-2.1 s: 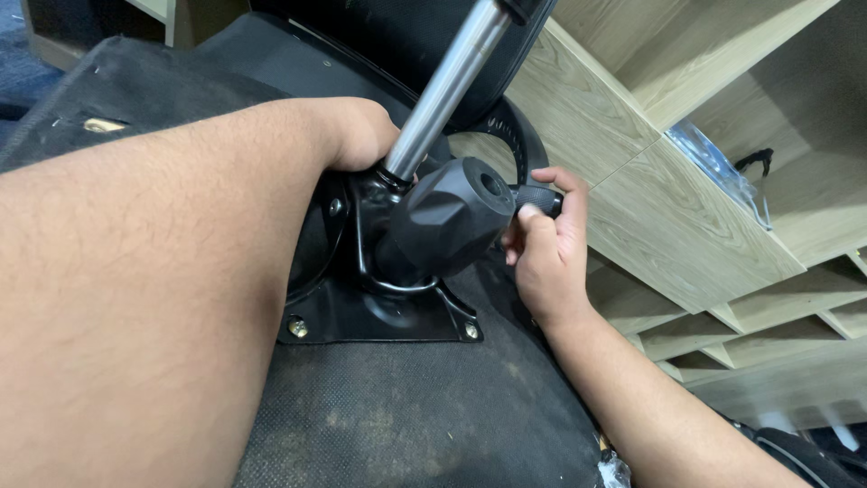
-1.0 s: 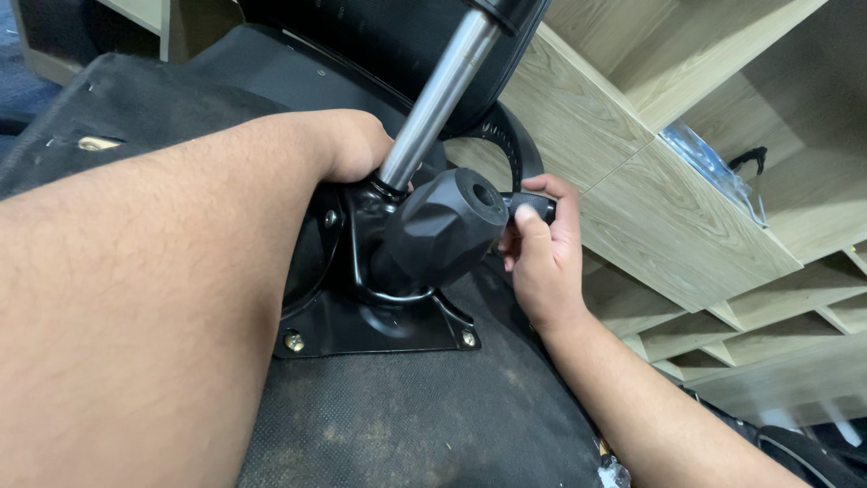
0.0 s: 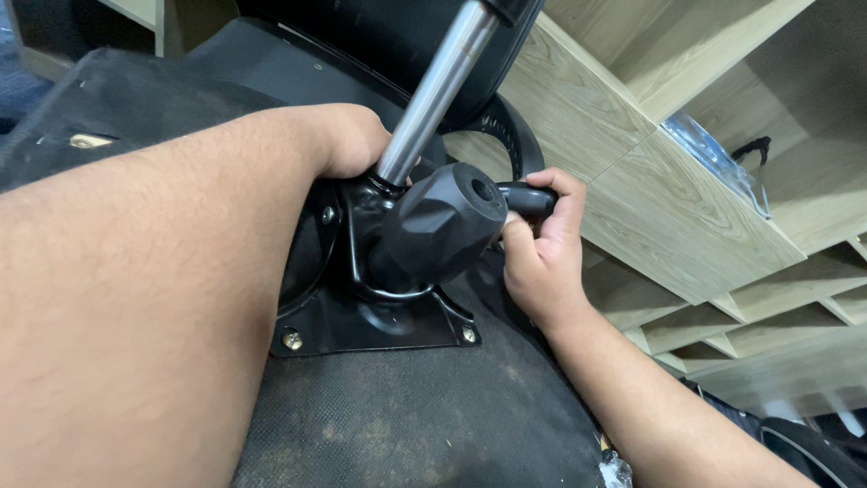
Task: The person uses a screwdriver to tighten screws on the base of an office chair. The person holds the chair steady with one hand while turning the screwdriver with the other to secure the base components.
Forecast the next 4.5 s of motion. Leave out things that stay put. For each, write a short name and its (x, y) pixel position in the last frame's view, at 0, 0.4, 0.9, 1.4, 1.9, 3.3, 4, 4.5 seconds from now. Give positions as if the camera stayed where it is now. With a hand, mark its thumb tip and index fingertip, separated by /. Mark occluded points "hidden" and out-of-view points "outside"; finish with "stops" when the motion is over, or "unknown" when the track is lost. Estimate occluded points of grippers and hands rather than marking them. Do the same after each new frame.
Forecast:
black-handled screwdriver: (512, 197) (513, 201) (513, 202) (532, 212) (532, 213) (514, 197) (510, 194) (469, 129)
left hand: (407, 165)/(401, 173) (407, 165)/(401, 175) (407, 165)/(402, 177) (409, 165)/(404, 176) (405, 161)/(396, 170) (395, 154)/(389, 163) stops
right hand: (507, 215)/(531, 184) (512, 209)/(525, 176) (523, 195)/(517, 185) (504, 200)/(517, 183) (506, 207)/(527, 184) (531, 198)/(541, 181) (528, 197)/(531, 183) (514, 79)/(504, 92)

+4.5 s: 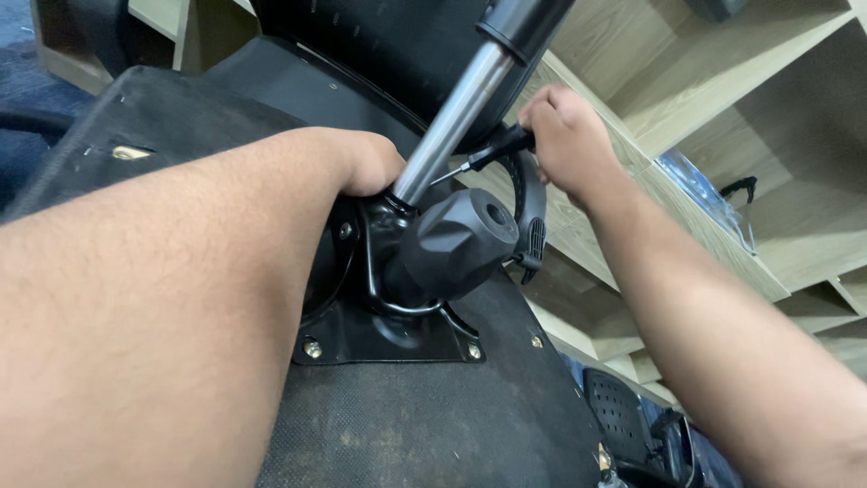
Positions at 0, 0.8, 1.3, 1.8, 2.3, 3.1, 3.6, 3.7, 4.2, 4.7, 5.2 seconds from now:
black-handled screwdriver: (488, 155) (478, 133) (476, 127) (475, 131) (478, 130) (481, 125) (482, 131) (483, 131) (482, 128) (482, 145) (496, 182)
left hand: (412, 178)/(404, 193) (408, 176)/(406, 189) (414, 176)/(425, 161) (411, 170)/(422, 163) (406, 173)/(411, 185) (407, 173)/(415, 182) (403, 174)/(413, 182) (403, 174)/(412, 182) (405, 173)/(408, 186) (407, 168)/(410, 175) (383, 162)/(398, 108)
right hand: (533, 112)/(523, 122) (503, 80)/(491, 70) (480, 78)/(479, 84) (486, 79)/(509, 110) (487, 79)/(493, 70) (479, 83)/(489, 74) (487, 87)/(497, 86) (488, 88)/(498, 81) (498, 64)/(494, 73) (513, 93)/(513, 98) (534, 198)/(534, 201)

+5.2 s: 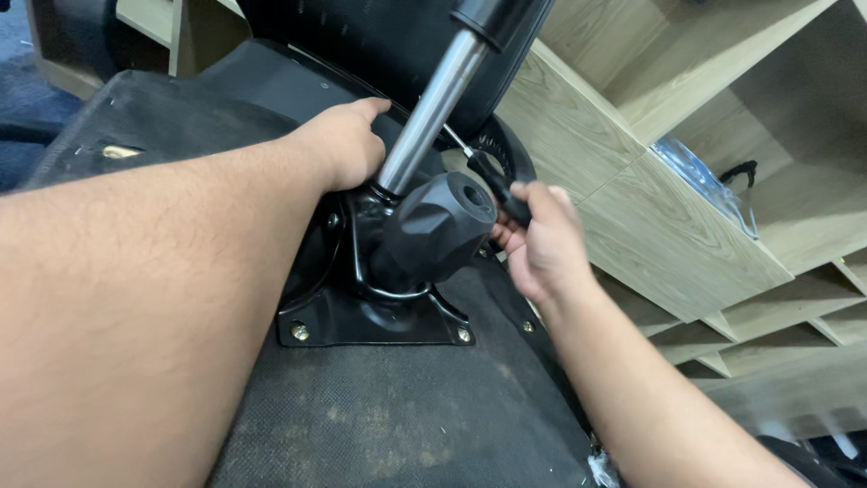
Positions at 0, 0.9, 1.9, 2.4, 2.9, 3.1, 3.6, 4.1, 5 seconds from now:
black-handled screwdriver: (485, 169) (488, 175) (674, 195) (632, 164) (552, 238) (536, 277) (535, 295) (500, 309) (432, 213)
left hand: (370, 153)/(384, 98) (306, 145)/(300, 156) (356, 394)/(302, 328) (229, 390)/(134, 347) (25, 318)/outside (150, 402)/(49, 260) (281, 447)/(222, 298) (264, 290)/(272, 251) (386, 264)/(376, 249)
right hand: (523, 184)/(524, 187) (504, 203)/(500, 193) (781, 188)/(740, 204) (691, 226)/(700, 209) (604, 336)/(633, 283) (632, 333)/(630, 294) (618, 263)/(606, 273) (575, 275)/(570, 283) (617, 45)/(546, 59)

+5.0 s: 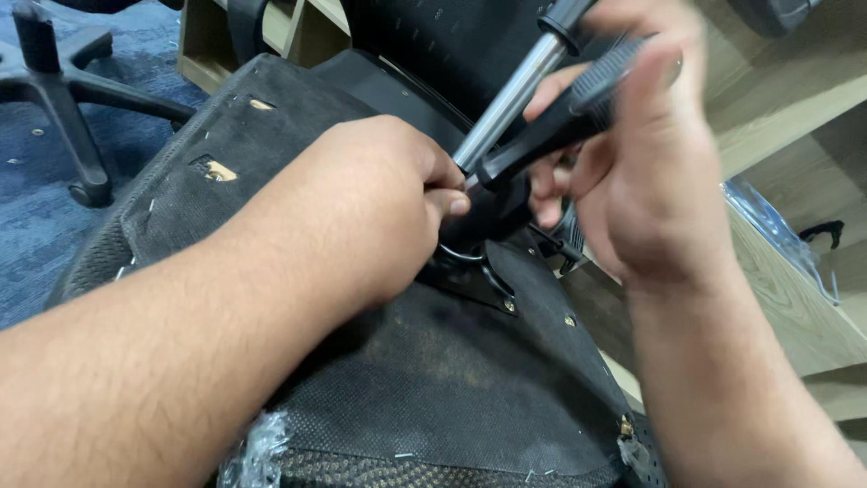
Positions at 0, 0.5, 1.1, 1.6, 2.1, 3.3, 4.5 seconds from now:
black-handled screwdriver: (504, 163) (488, 145) (489, 149) (484, 141) (484, 137) (489, 144) (735, 286)
left hand: (461, 206)/(451, 201) (450, 191)/(442, 191) (460, 192)/(452, 189) (442, 188)/(437, 190) (454, 188)/(452, 199) (354, 174)/(328, 119) (552, 405)/(555, 395)
right hand: (646, 40)/(599, 50) (573, 7)/(573, 40) outside/(563, 36) (594, 1)/(565, 32) outside/(578, 17) outside/(571, 10) outside/(852, 242)

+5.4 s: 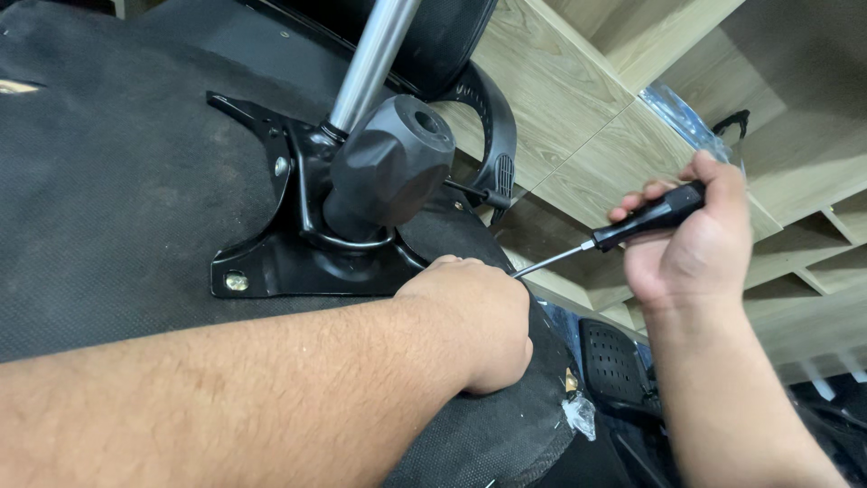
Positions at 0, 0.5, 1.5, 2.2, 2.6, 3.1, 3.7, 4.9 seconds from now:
black-handled screwdriver: (610, 236) (619, 241) (608, 236) (582, 208) (578, 209) (581, 210) (572, 202) (574, 209)
left hand: (515, 345)/(485, 339) (511, 342)/(486, 332) (510, 345)/(483, 337) (504, 345)/(479, 338) (507, 345)/(478, 337) (507, 345)/(478, 336) (507, 345)/(478, 337) (498, 354)/(472, 347)
right hand: (713, 152)/(691, 176) (756, 152)/(712, 186) (749, 168)/(689, 188) (669, 98)/(649, 133) (655, 102)/(639, 125) (671, 96)/(644, 128) (651, 74)/(634, 124) (650, 92)/(633, 124)

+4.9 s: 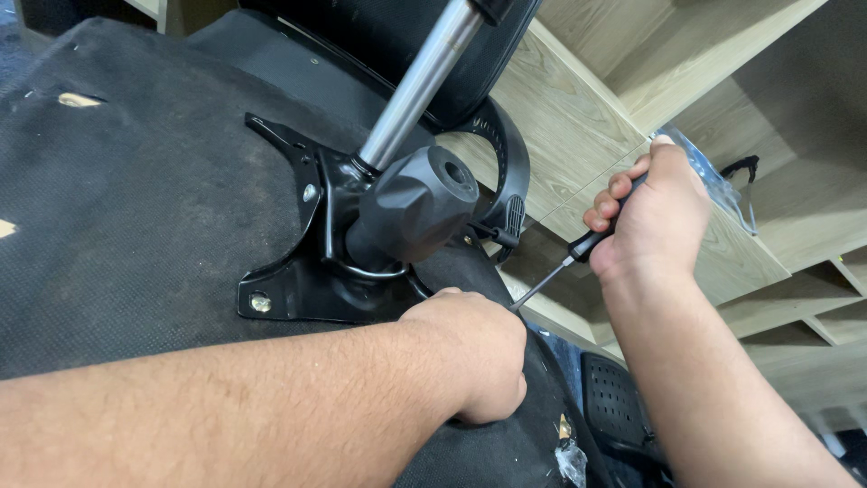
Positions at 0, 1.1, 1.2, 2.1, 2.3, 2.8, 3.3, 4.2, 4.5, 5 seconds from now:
black-handled screwdriver: (585, 247) (618, 283) (621, 287) (719, 373) (725, 375) (720, 381) (729, 391) (716, 370) (696, 353) (696, 368)
left hand: (506, 387)/(479, 377) (514, 385)/(481, 366) (514, 386)/(487, 366) outside/(581, 430) (584, 477)/(559, 437) (546, 414)/(539, 392) (551, 417)/(539, 391) (581, 424)/(529, 394) (577, 421)/(526, 393) (575, 421)/(525, 394)
right hand: (663, 142)/(646, 171) (677, 218)/(667, 245) (679, 230)/(674, 253) (820, 320)/(791, 344) (830, 325)/(805, 351) outside/(796, 371) outside/(806, 394) outside/(791, 368) (834, 308)/(756, 330) (811, 310)/(753, 350)

